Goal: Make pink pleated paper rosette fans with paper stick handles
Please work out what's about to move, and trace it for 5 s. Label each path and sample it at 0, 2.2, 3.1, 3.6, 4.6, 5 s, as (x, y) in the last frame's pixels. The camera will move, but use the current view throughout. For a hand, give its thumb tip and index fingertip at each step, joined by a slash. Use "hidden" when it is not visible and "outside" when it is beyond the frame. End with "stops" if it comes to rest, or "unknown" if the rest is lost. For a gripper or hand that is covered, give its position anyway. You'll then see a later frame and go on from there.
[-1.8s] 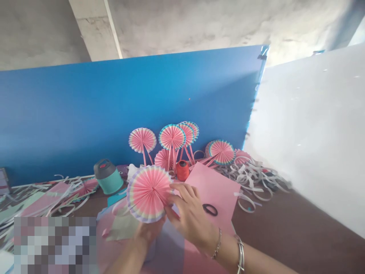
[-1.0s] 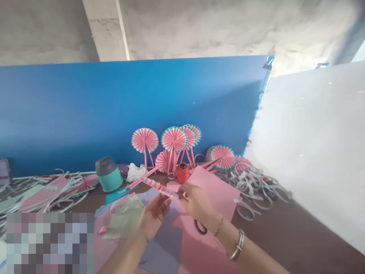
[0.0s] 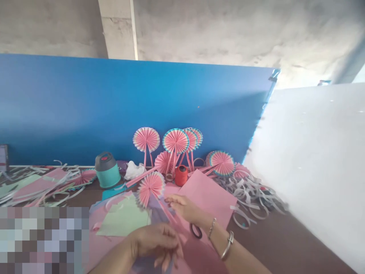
pink pleated paper fan with pastel rim: (152, 189) (154, 197) stops
pink paper sheet: (208, 198) (191, 194) stops
right hand: (172, 204)/(163, 200) (192, 222)/(180, 217) (199, 224)/(197, 224) (210, 222)/(209, 227) (209, 221)/(206, 216) (200, 228)/(194, 225)

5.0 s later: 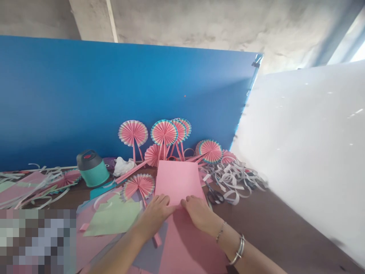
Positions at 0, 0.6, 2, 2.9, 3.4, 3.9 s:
left hand: (165, 209)/(175, 210) (167, 218)/(173, 214) (157, 222)/(171, 210) (158, 214)/(162, 216) (159, 210)/(162, 214) (160, 209)/(164, 215)
right hand: (192, 213)/(185, 211) (185, 223)/(177, 213) (205, 205)/(204, 210) (203, 213)/(199, 215) (199, 209)/(197, 208) (197, 210)/(192, 210)

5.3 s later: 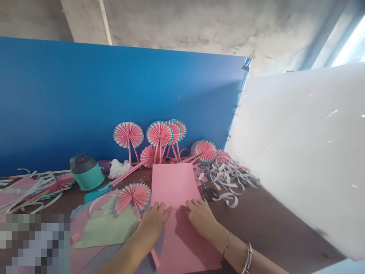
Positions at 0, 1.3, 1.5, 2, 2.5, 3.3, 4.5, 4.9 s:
left hand: (157, 218)/(170, 209) (150, 214)/(157, 214) (150, 213)/(156, 212) (152, 213)/(160, 213) (154, 209)/(159, 212) (155, 215)/(169, 204) (159, 210)/(165, 212) (159, 213)/(164, 214)
right hand: (188, 213)/(185, 211) (195, 208)/(192, 209) (195, 208)/(192, 209) (196, 204)/(192, 208) (197, 203)/(191, 206) (189, 208)/(184, 208) (191, 207)/(186, 208) (189, 208)/(189, 211)

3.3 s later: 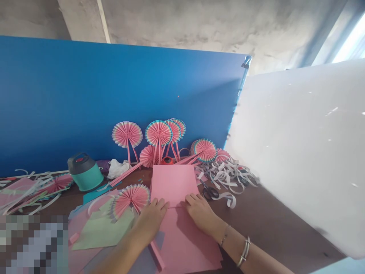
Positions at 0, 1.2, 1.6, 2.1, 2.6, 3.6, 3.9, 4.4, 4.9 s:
left hand: (155, 215)/(168, 204) (158, 210)/(165, 212) (158, 213)/(164, 214) (158, 208)/(164, 211) (156, 213)/(163, 214) (157, 210)/(163, 209) (158, 206)/(162, 209) (153, 205)/(155, 211) (154, 205)/(155, 211)
right hand: (188, 208)/(184, 207) (191, 207)/(185, 207) (189, 208)/(188, 210) (191, 206)/(187, 207) (191, 208)/(188, 209) (188, 206)/(187, 205) (188, 202)/(186, 205) (191, 199)/(192, 203) (193, 199)/(193, 203)

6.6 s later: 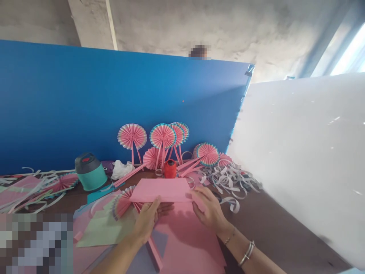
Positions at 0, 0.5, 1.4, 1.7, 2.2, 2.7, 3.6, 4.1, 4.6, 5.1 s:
pink paper sheet: (163, 190) (166, 188) (169, 188) (171, 184) (173, 182) (172, 182) (173, 186) (173, 182) (166, 187) (156, 182)
left hand: (162, 196)/(169, 203) (167, 200)/(174, 209) (165, 199)/(171, 204) (156, 193)/(155, 198) (159, 193)/(164, 194) (158, 194)/(160, 196) (156, 194)/(153, 197) (147, 190)/(152, 186) (162, 196)/(164, 198) (151, 189)/(151, 188)
right hand: (195, 202)/(189, 194) (188, 205)/(191, 215) (186, 205)/(187, 212) (188, 202)/(190, 210) (189, 199)/(189, 208) (188, 201)/(189, 211) (190, 199)/(192, 208) (190, 199)/(193, 208) (190, 198)/(192, 207) (214, 199)/(211, 194)

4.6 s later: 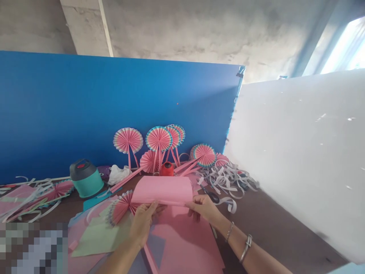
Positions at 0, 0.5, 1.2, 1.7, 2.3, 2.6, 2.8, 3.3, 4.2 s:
pink paper sheet: (163, 190) (152, 185) (148, 182) (153, 184) (154, 184) (154, 187) (154, 185) stops
black-handled scissors: (211, 196) (207, 194) (196, 208) (190, 216) stops
left hand: (159, 199)/(161, 201) (148, 193)/(148, 192) (143, 191)/(143, 192) (147, 194)/(148, 193) (147, 194)/(149, 195) (148, 194)/(149, 194) (149, 195)/(149, 194) (148, 195)/(149, 193) (150, 197)/(152, 196)
right hand: (187, 200)/(190, 209) (212, 200)/(209, 195) (205, 218)/(194, 213) (195, 228)/(187, 220) (194, 228)/(186, 220) stops

